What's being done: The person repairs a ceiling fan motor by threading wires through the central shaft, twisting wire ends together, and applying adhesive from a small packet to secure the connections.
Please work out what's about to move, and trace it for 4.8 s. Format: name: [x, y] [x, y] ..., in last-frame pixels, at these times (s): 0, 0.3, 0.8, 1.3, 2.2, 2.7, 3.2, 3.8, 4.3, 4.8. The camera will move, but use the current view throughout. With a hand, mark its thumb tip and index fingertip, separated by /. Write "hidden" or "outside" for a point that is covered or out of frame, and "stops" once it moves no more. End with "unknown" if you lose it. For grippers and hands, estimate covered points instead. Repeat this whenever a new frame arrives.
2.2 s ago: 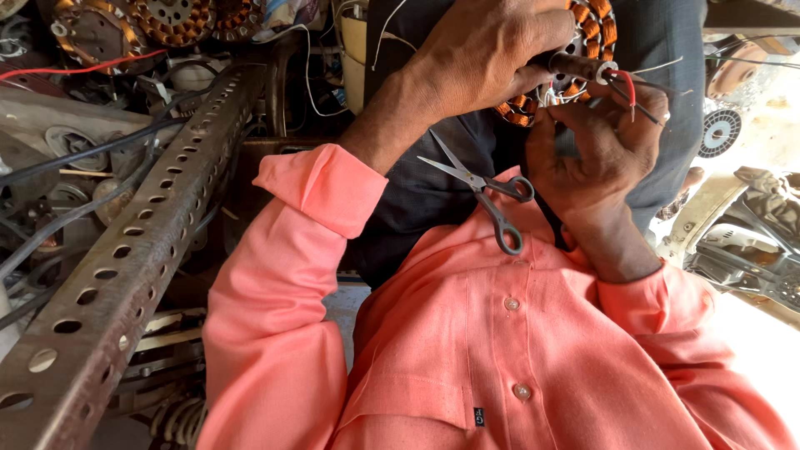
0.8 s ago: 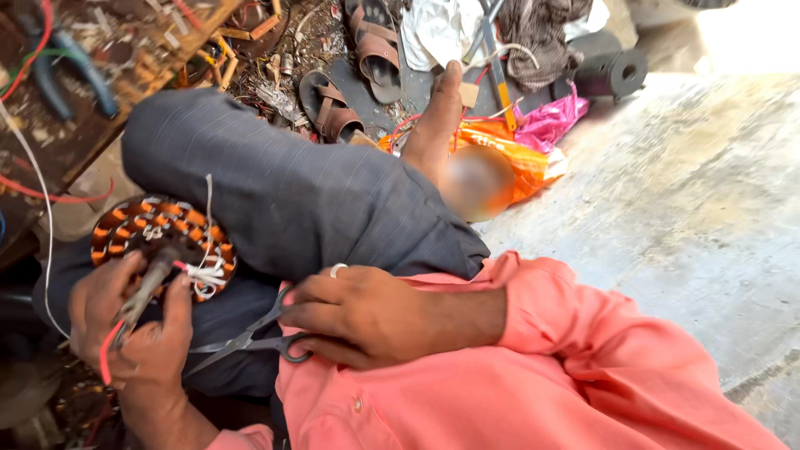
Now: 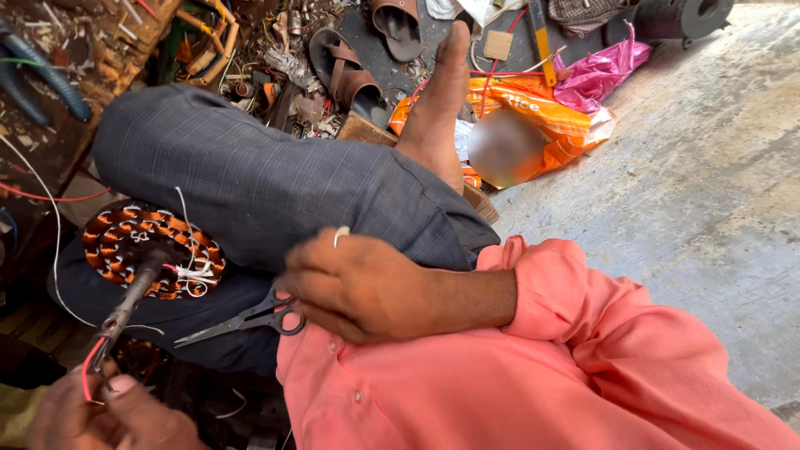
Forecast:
copper-wound fan stator with shaft and wires: [154, 250] [134, 290] [105, 326] [94, 336] [131, 284] [124, 285] [133, 302] outside outside outside
left hand: [112, 393]/[101, 384] [143, 390]/[137, 379] [139, 411]/[122, 412] [191, 349]/[154, 351] [166, 319]/[158, 314] [187, 306]/[167, 291] [159, 303]/[62, 253] outside outside outside
right hand: [299, 314]/[270, 285] [222, 296]/[165, 247] [181, 269]/[113, 262] [175, 343]/[163, 341] [185, 276]/[184, 272] [182, 279]/[179, 272] [190, 277]/[183, 272] outside outside outside

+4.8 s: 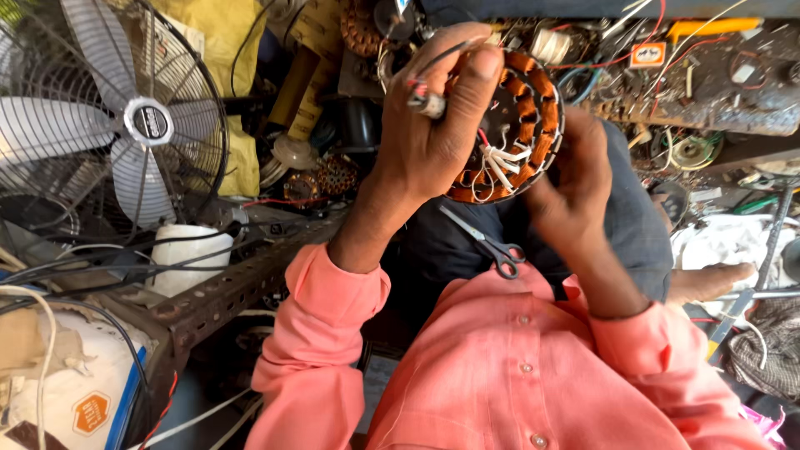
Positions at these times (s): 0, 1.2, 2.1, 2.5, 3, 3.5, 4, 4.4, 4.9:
copper-wound fan stator with shaft and wires: [498, 127] [465, 118] [526, 163] [532, 160] [536, 157] [532, 163] stops
left hand: [479, 64]/[486, 48] [376, 19]/[475, 52] [527, 209]/[513, 155] [523, 216]/[525, 197] [526, 198]/[520, 179] [517, 184]/[510, 182] [520, 186]/[515, 178] [515, 180]/[519, 164] [514, 196]/[530, 179]
right hand: [520, 161]/[545, 119] [471, 138]/[488, 128] [616, 123]/[532, 104] [616, 128]/[525, 113] [622, 129]/[531, 123] [612, 135]/[540, 134] [610, 137]/[539, 135] [609, 134]/[535, 128] [609, 137]/[537, 127]

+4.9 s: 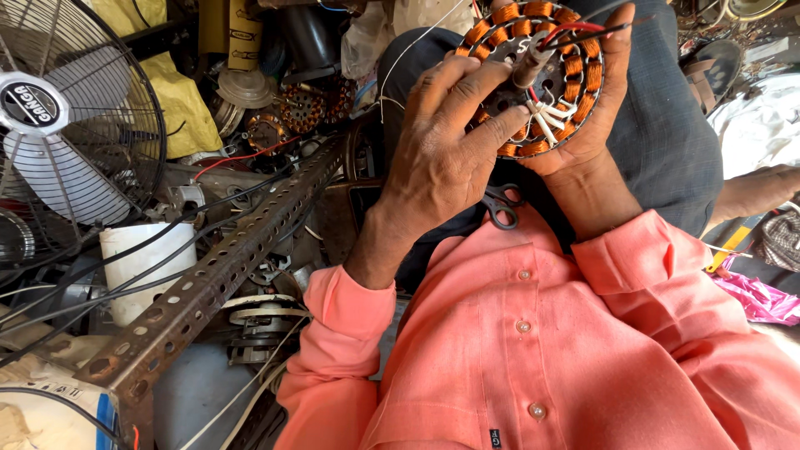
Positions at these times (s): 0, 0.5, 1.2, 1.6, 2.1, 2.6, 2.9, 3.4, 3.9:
copper-wound fan stator with shaft and wires: [528, 80] [490, 112] [380, 99] [373, 99] [402, 103] [425, 95] [426, 97] [433, 102] [432, 103]
left hand: [504, 132]/[525, 107] [480, 60]/[500, 2] [259, 35]/outside [250, 45]/outside [353, 82]/outside [411, 90]/outside [449, 75]/[422, 11] [441, 152]/[414, 110] [446, 155]/[434, 133]
right hand: [636, 29]/[535, 22] [591, 12]/[465, 29] [398, 150]/[411, 115] [458, 130]/[467, 119] [470, 116]/[463, 106] [447, 137]/[433, 139] [481, 139]/[489, 69] [461, 161]/[450, 116] [454, 163]/[445, 119]

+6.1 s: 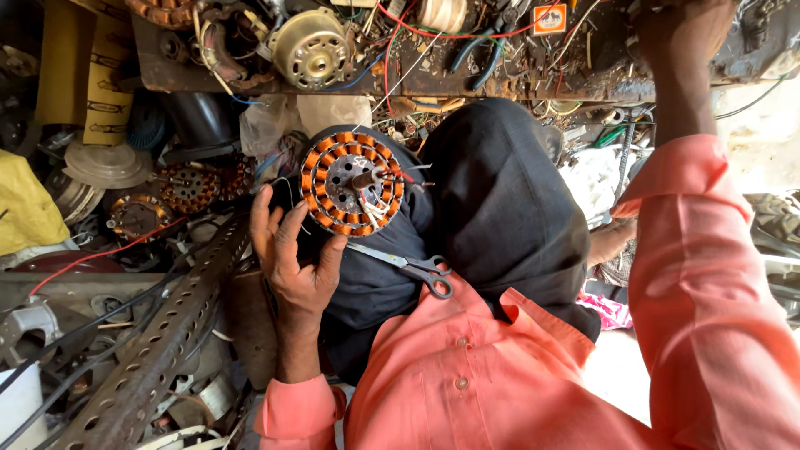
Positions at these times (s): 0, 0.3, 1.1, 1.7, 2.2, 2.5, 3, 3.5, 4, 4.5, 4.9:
small white adhesive packet: hidden hidden hidden [402, 259] [395, 257] [396, 266] [392, 257] [400, 261] [353, 212] hidden hidden
left hand: [347, 237]/[302, 202] [340, 238]/[299, 207] [325, 241]/[290, 218] [397, 266]/[388, 255] [390, 258]/[379, 246] [388, 266]/[376, 242] [390, 267]/[376, 253] [393, 281]/[393, 264] [353, 231]/[353, 217] [356, 230]/[354, 222] [362, 221]/[362, 212]
right hand: [653, 6]/outside [656, 7]/[662, 3] outside [420, 257]/[411, 242] [413, 255]/[404, 245] [409, 265]/[400, 256] [407, 261]/[400, 251] [416, 250]/[403, 238] [395, 235]/[382, 189] [384, 235]/[371, 194] [387, 231]/[369, 194]

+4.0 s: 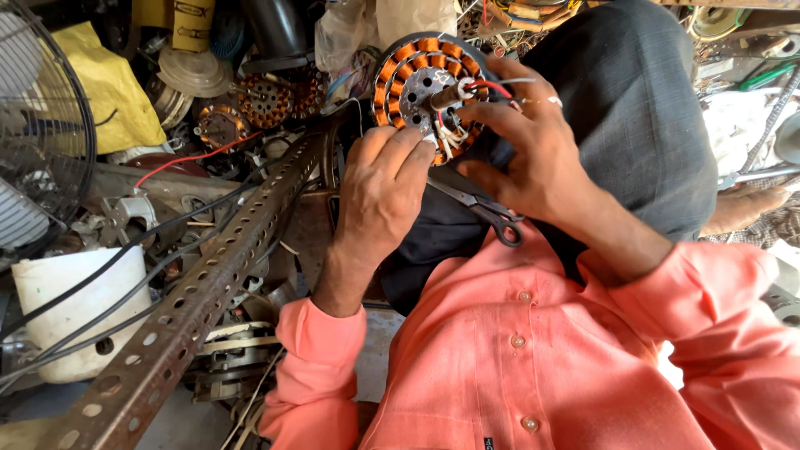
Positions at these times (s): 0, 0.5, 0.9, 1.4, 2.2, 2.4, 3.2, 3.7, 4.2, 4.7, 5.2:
copper-wound fan stator with shaft and wires: [429, 99] [429, 101] [432, 98] [431, 98] [433, 96] [436, 95] [434, 102] [403, 115] [343, 120] [419, 152] [461, 183]
left hand: [425, 160]/[428, 142] [428, 159]/[428, 150] [436, 151]/[438, 139] [440, 146]/[440, 120] [447, 143]/[438, 114] [447, 144]/[437, 117] [447, 77]/outside [428, 160]/outside [323, 162]/outside [333, 95]/[411, 90] [418, 243]/[423, 215]
right hand: [468, 172]/[465, 116] [454, 172]/[450, 123] [458, 168]/[447, 123] [457, 164]/[451, 119] [461, 161]/[451, 119] [460, 159]/[463, 102] [459, 158]/[458, 79] [462, 151]/[426, 115] [428, 190]/[413, 203] [457, 203]/[451, 224] [452, 189]/[455, 207]

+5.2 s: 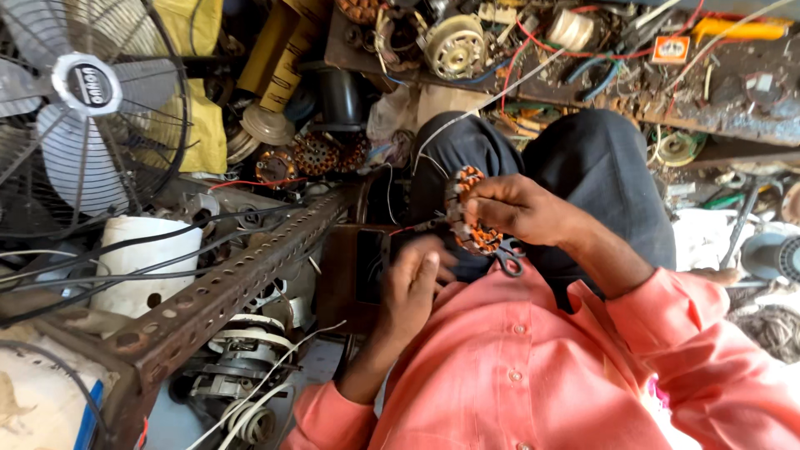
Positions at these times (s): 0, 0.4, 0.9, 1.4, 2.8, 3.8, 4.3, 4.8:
copper-wound fan stator with shaft and wires: [475, 210] [446, 197] [456, 195] [457, 197] [463, 199] [462, 194] [457, 191] [456, 202]
left hand: [438, 252]/[443, 234] [440, 214]/[431, 188] [447, 220]/[443, 216] [447, 217]/[445, 215] [457, 199]/[460, 189] [451, 182]/[448, 183] [443, 173]/[446, 167] [457, 221]/[454, 221]
right hand: [469, 208]/[470, 224] [461, 204]/[458, 210] [510, 175]/[500, 184] [469, 198]/[472, 181] [470, 207]/[480, 204] [464, 219]/[462, 219] [456, 237]/[454, 225] [463, 225]/[455, 224]

